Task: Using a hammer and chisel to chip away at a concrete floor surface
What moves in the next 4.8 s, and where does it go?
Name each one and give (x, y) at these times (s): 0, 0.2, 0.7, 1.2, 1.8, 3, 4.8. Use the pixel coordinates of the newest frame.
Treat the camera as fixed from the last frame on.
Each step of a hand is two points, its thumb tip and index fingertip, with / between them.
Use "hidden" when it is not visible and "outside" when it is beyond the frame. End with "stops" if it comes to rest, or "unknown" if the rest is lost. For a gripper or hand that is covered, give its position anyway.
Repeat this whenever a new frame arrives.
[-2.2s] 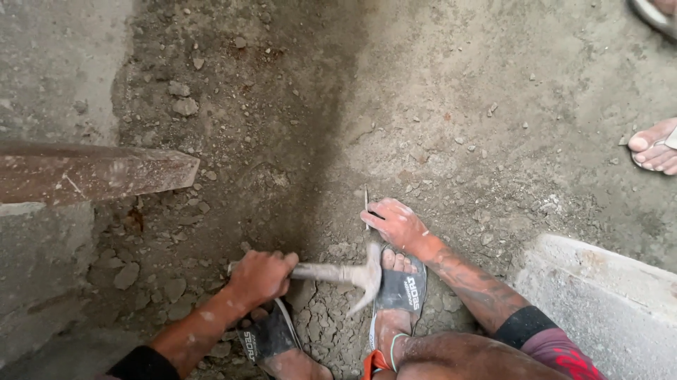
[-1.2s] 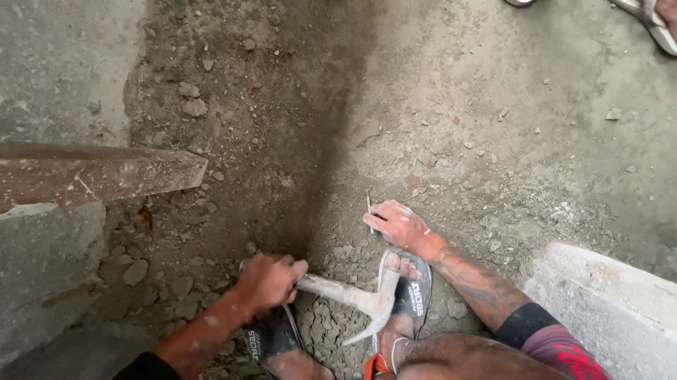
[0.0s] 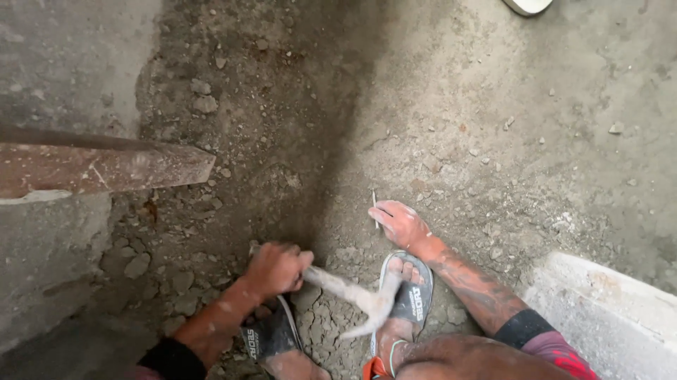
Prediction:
dusty claw hammer: (338, 286) (340, 270) (333, 257) (321, 250) (333, 268) (332, 258) (274, 284)
left hand: (301, 281)/(294, 268) (302, 280)/(296, 268) (300, 271)/(297, 256) (290, 264)/(289, 244) (296, 277)/(293, 263) (302, 263)/(297, 249) (229, 299)/(236, 281)
right hand: (379, 217)/(370, 212) (380, 218)/(370, 210) (381, 218)/(370, 208) (382, 215)/(372, 206) (382, 213)/(370, 204) (379, 208)/(370, 202) (359, 247)/(368, 242)

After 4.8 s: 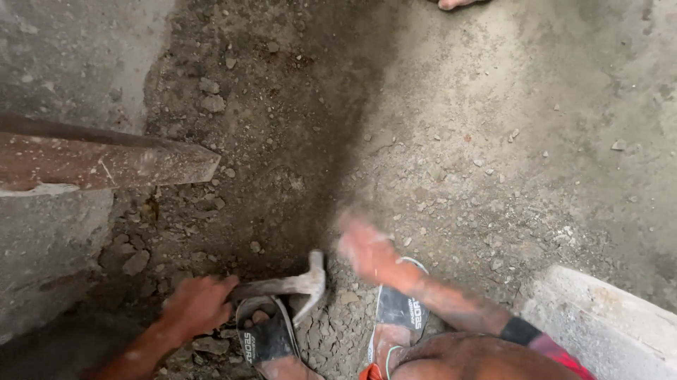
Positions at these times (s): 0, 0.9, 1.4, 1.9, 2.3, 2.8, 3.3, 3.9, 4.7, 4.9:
dusty claw hammer: (275, 286) (279, 261) (303, 231) (313, 215) (319, 213) (311, 209) (319, 199) (313, 191) (283, 190) (296, 210)
thin nail-like metal chisel: hidden (345, 170) (343, 172) hidden hidden hidden hidden hidden (335, 153) (335, 155)
left hand: (229, 300)/(236, 282) (284, 277)/(282, 277) (313, 260)/(313, 255) (321, 245)/(320, 258) (323, 239)/(321, 253) (321, 243)/(324, 257) (327, 228)/(327, 238) (320, 222)/(316, 235) (296, 223)/(306, 239) (308, 235)/(309, 248)
right hand: (363, 253)/(372, 248) (348, 173)/(348, 171) (347, 177)/(341, 176) (352, 178)/(346, 178) (350, 179)/(346, 179) (348, 179)/(351, 181) (357, 158)/(348, 154) (351, 160)/(352, 160) (341, 155)/(335, 154) (342, 163)/(335, 162)

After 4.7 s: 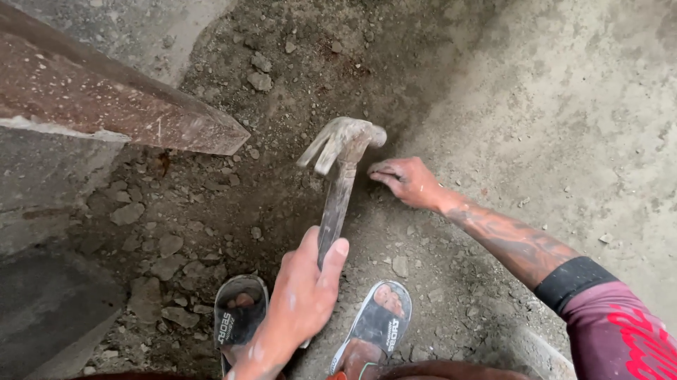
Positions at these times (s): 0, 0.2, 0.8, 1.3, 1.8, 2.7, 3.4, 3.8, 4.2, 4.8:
dusty claw hammer: (336, 204) (336, 223) (328, 218) (315, 221) (316, 228) (315, 230) (309, 221) (303, 219) (290, 214) (315, 219)
thin nail-like metal chisel: (370, 172) (369, 173) (366, 177) (353, 187) (360, 193) hidden hidden (343, 184) (347, 181) hidden
left hand: (344, 241)/(343, 256) (344, 251)/(337, 262) (336, 245)/(336, 266) (322, 257)/(323, 276) (323, 259)/(327, 272) (320, 265)/(320, 281) (310, 245)/(314, 274) (300, 235)/(306, 262) (290, 235)/(300, 260) (317, 251)/(319, 268)
right hand: (376, 176)/(369, 172) (373, 182)/(366, 179) (368, 185)/(364, 180) (356, 189)/(352, 185) (362, 195)/(358, 191) (355, 194)/(350, 191) (346, 192)/(343, 189) (342, 188)/(340, 183) (348, 187)/(347, 187) (345, 179)/(341, 175)

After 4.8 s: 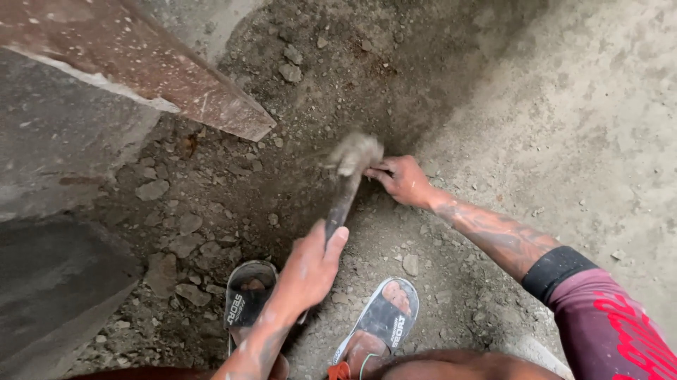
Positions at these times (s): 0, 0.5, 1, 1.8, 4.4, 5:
dusty claw hammer: (342, 204) (355, 196) (358, 180) (349, 156) hidden (337, 239)
left hand: (342, 234)/(342, 251) (357, 220)/(347, 241) (356, 207)/(349, 229) (351, 185)/(347, 216) unknown
right hand: (368, 172)/(364, 168) (372, 170)/(368, 170) (376, 168)/(375, 175) (379, 208)/(376, 217) unknown

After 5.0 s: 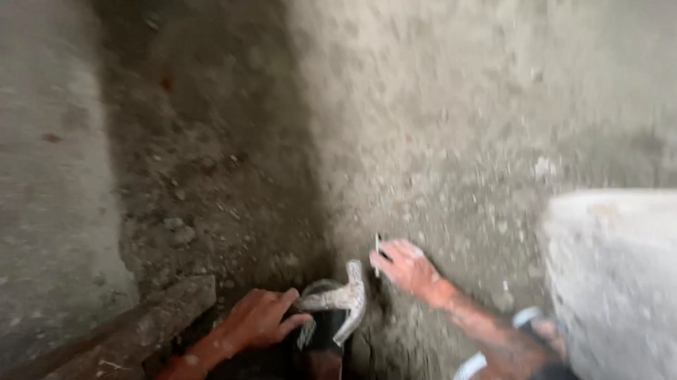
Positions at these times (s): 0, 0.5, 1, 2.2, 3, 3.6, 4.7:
dusty claw hammer: (320, 301) (323, 306) (336, 327) (336, 299) (337, 302) (333, 279) (332, 289)
thin nail-like metal chisel: (378, 255) (374, 252) (375, 251) (375, 243) (374, 243) (375, 234) (373, 236)
left hand: (308, 318)/(290, 304) (314, 323)/(295, 307) (326, 328)/(308, 308) (334, 317)/(309, 306) (331, 321)/(309, 305) (332, 298)/(311, 288) (329, 307)/(311, 296)
right hand: (378, 256)/(373, 254) (376, 253)/(369, 251) (376, 253)/(370, 251) (373, 250)/(369, 246) (375, 246)/(368, 243) (374, 245)/(367, 239) (380, 240)/(368, 236)

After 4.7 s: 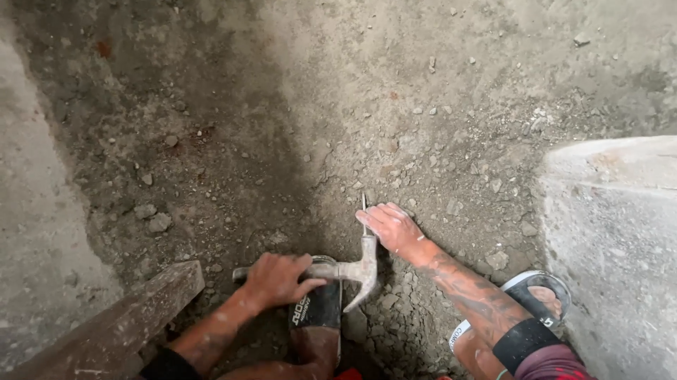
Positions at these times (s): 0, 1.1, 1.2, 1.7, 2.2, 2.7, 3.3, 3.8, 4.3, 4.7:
dusty claw hammer: (326, 271) (324, 315) (324, 314) (329, 286) (346, 281) (354, 300) (352, 282) (340, 242) (347, 262) (335, 251)
thin nail-like metal chisel: (364, 214) hidden hidden (383, 223) (385, 226) (384, 219) (384, 207) (388, 199) stops
left hand: (324, 290)/(305, 280) (322, 325)/(300, 312) (321, 324)/(301, 310) (324, 297)/(302, 285) (342, 297)/(322, 283) (346, 305)/(325, 290) (346, 290)/(327, 282) (335, 263)/(317, 257) (341, 277)/(320, 267) (331, 265)/(312, 257)
right hand: (371, 218)/(359, 214) (329, 238)/(341, 236) (339, 254)/(340, 254) (375, 230)/(375, 222) (378, 233)/(379, 228) (377, 227)/(378, 224) (381, 216)/(378, 208) (384, 205)/(379, 203) (387, 209)/(378, 203) (385, 199)/(379, 196)

